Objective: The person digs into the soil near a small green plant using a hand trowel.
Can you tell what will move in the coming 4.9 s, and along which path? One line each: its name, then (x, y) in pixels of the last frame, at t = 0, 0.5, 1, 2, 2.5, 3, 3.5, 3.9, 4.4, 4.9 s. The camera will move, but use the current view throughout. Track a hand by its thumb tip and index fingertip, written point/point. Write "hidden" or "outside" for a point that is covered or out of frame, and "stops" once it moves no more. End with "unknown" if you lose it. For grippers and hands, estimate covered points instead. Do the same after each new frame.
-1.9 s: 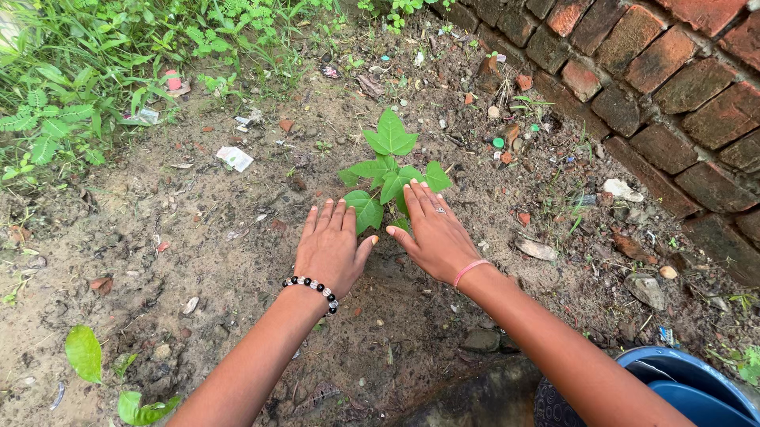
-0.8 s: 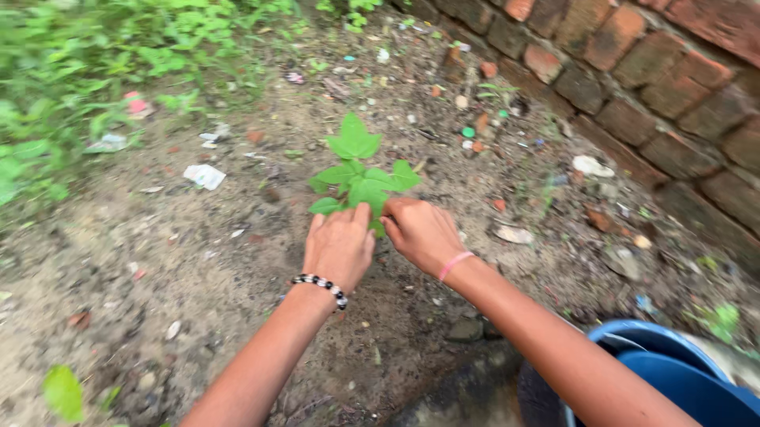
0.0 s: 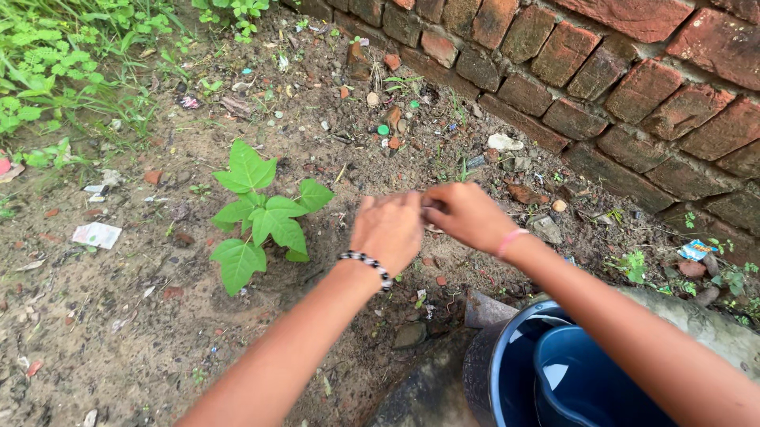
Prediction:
hand trowel with wooden handle and purple collar: (489, 312) (489, 312) (475, 290) (447, 247) (381, 254) (370, 276) (368, 272) (375, 273) (364, 282) (373, 260)
left hand: (415, 219)/(411, 208) (526, 251)/(521, 235) (547, 276)/(537, 261) (400, 264)/(389, 267) (312, 306)/(305, 310) (287, 344)/(286, 349) (268, 306)/(263, 300) (257, 312)/(235, 289) (254, 313)/(235, 293) (256, 312)/(237, 297)
right hand: (428, 211)/(426, 211) (536, 244)/(535, 242) (588, 335)/(571, 318) (476, 273)/(469, 247) (398, 268)/(391, 240) (378, 291)/(376, 265) (386, 299)/(368, 267) (379, 287)/(372, 259) (389, 288)/(357, 275) (382, 275)/(371, 251)

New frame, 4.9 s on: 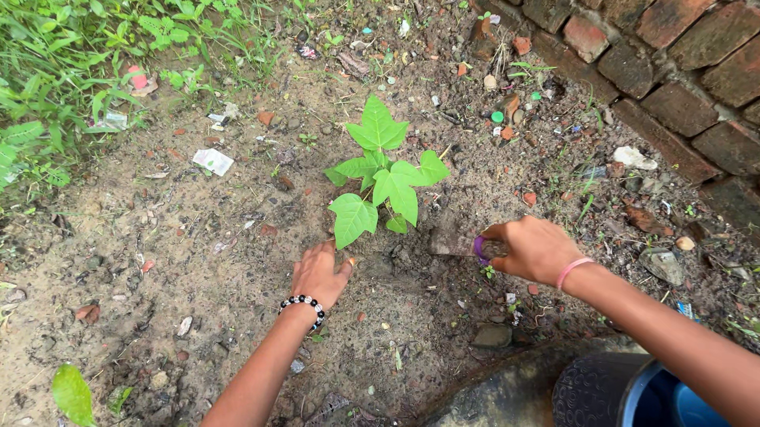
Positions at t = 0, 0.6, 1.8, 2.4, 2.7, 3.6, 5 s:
hand trowel with wooden handle and purple collar: (476, 247) (473, 271) (494, 242) (472, 266) (492, 278) (501, 273) (458, 269)
left hand: (349, 265)/(332, 245) (347, 266)/(334, 244) (346, 261)/(340, 260) (345, 262)/(341, 259) (347, 262)/(344, 258) (348, 265)/(343, 260) (341, 271)/(337, 269)
right hand: (493, 264)/(482, 237) (502, 295)/(473, 261) (514, 263)/(503, 240) (510, 296)/(475, 266) (525, 304)/(499, 270) (528, 295)/(519, 259) (496, 282)/(473, 258)

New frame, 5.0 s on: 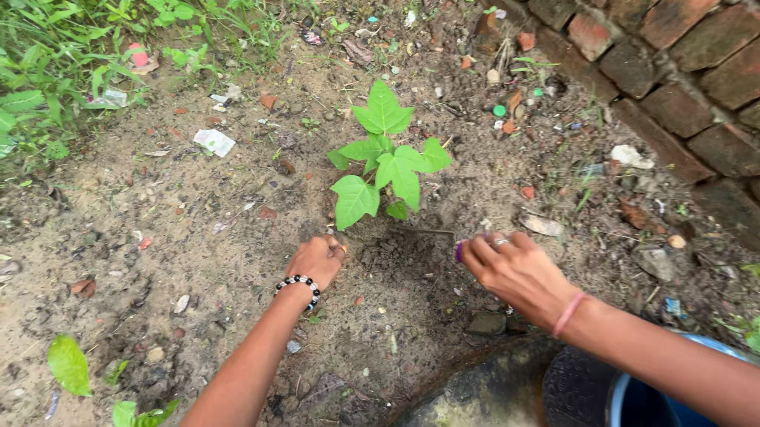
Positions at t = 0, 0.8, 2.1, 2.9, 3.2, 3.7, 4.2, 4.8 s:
hand trowel with wooden handle and purple collar: (458, 249) (458, 234) (436, 236) (438, 245) (475, 248) (458, 221) (482, 236) (503, 220)
left hand: (342, 251)/(338, 249) (348, 253)/(342, 254) (353, 260)/(346, 257) (364, 256)/(358, 271) (362, 258)/(358, 269) (362, 263)/(355, 274) (357, 260)/(350, 271) (364, 259)/(356, 269)
right hand: (494, 262)/(474, 239) (481, 243)/(490, 229) (426, 249)/(428, 241) (431, 262)/(433, 253) (476, 269)/(478, 256) (446, 241)/(449, 231) (489, 237)/(495, 227) (533, 223)/(541, 213)

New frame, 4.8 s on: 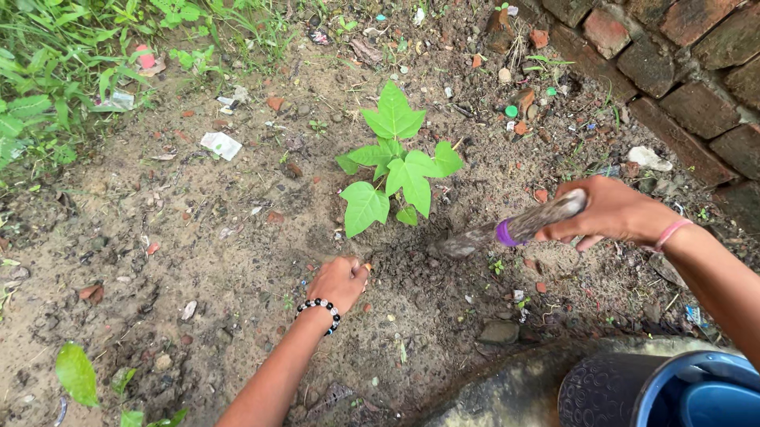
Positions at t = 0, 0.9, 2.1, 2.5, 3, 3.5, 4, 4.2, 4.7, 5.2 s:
hand trowel with wooden handle and purple collar: (511, 231) (500, 245) (501, 209) (524, 195) (514, 216) (483, 219) (500, 223) (526, 211) (509, 233) (482, 219)
left hand: (366, 270)/(358, 279) (382, 270)/(369, 267) (404, 290)/(392, 291) (402, 291)/(391, 292) (396, 279)/(389, 279) (410, 265)/(400, 267) (411, 269)/(404, 270) (412, 270)/(403, 270) (401, 275)/(394, 274) (369, 279)/(352, 252)
right hand: (543, 236)/(550, 225) (508, 249)/(515, 228) (515, 214)/(515, 199) (540, 204)/(541, 186) (534, 218)/(531, 205) (493, 223)/(500, 211) (518, 226)/(524, 215) (549, 215)/(547, 205) (536, 259)/(518, 232) (518, 238)/(491, 221)

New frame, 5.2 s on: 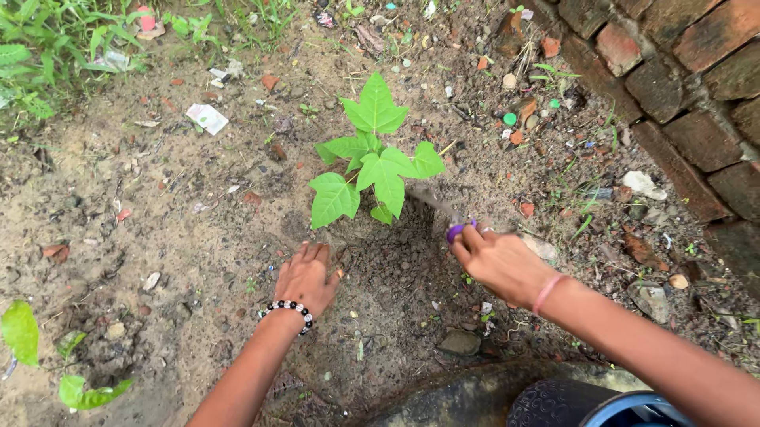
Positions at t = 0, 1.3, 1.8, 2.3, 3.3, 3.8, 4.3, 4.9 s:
hand trowel with wooden handle and purple collar: (455, 230) (412, 264) (418, 284) (413, 293) (456, 318) (426, 280) (452, 348) (433, 287)
left hand: (337, 276)/(324, 247) (421, 293)/(405, 229) (423, 296)/(420, 256) (412, 293)/(413, 263) (458, 342)/(452, 282) (421, 306)/(415, 246) (467, 372)/(473, 323) (429, 297)/(432, 259)
right hand: (488, 254)/(464, 233) (437, 292)/(427, 258) (418, 287)/(431, 276) (409, 300)/(423, 286) (460, 339)/(469, 316) (429, 293)/(440, 281) (467, 391)/(480, 375) (426, 297)/(435, 279)

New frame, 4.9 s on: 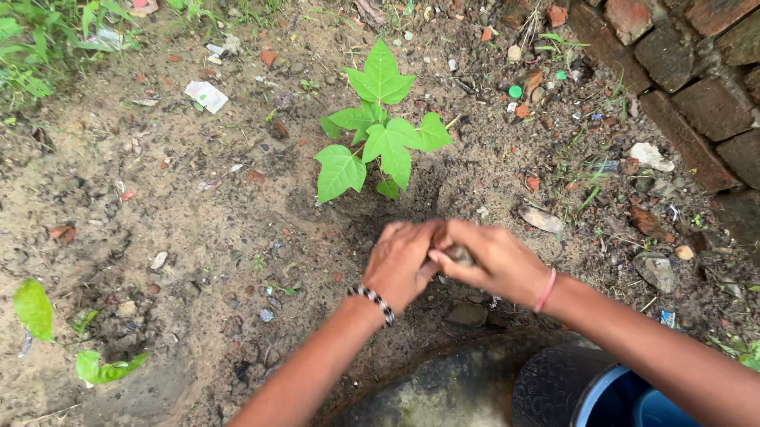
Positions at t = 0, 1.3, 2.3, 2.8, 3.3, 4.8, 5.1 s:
hand trowel with wooden handle and purple collar: (444, 251) (492, 201) (471, 191) (447, 196) (470, 231) (487, 164) (514, 162)
left hand: (439, 263)/(443, 224) (418, 297)/(418, 287) (435, 247)/(430, 223) (428, 260)/(417, 236) (472, 251)/(468, 215) (476, 267)/(478, 246) (466, 272)/(466, 254)
right hand: (437, 260)/(446, 243) (535, 225)/(514, 193) (460, 205)/(470, 194) (434, 195)/(443, 187) (459, 213)/(473, 211) (513, 180)/(513, 169) (541, 190)/(536, 164)

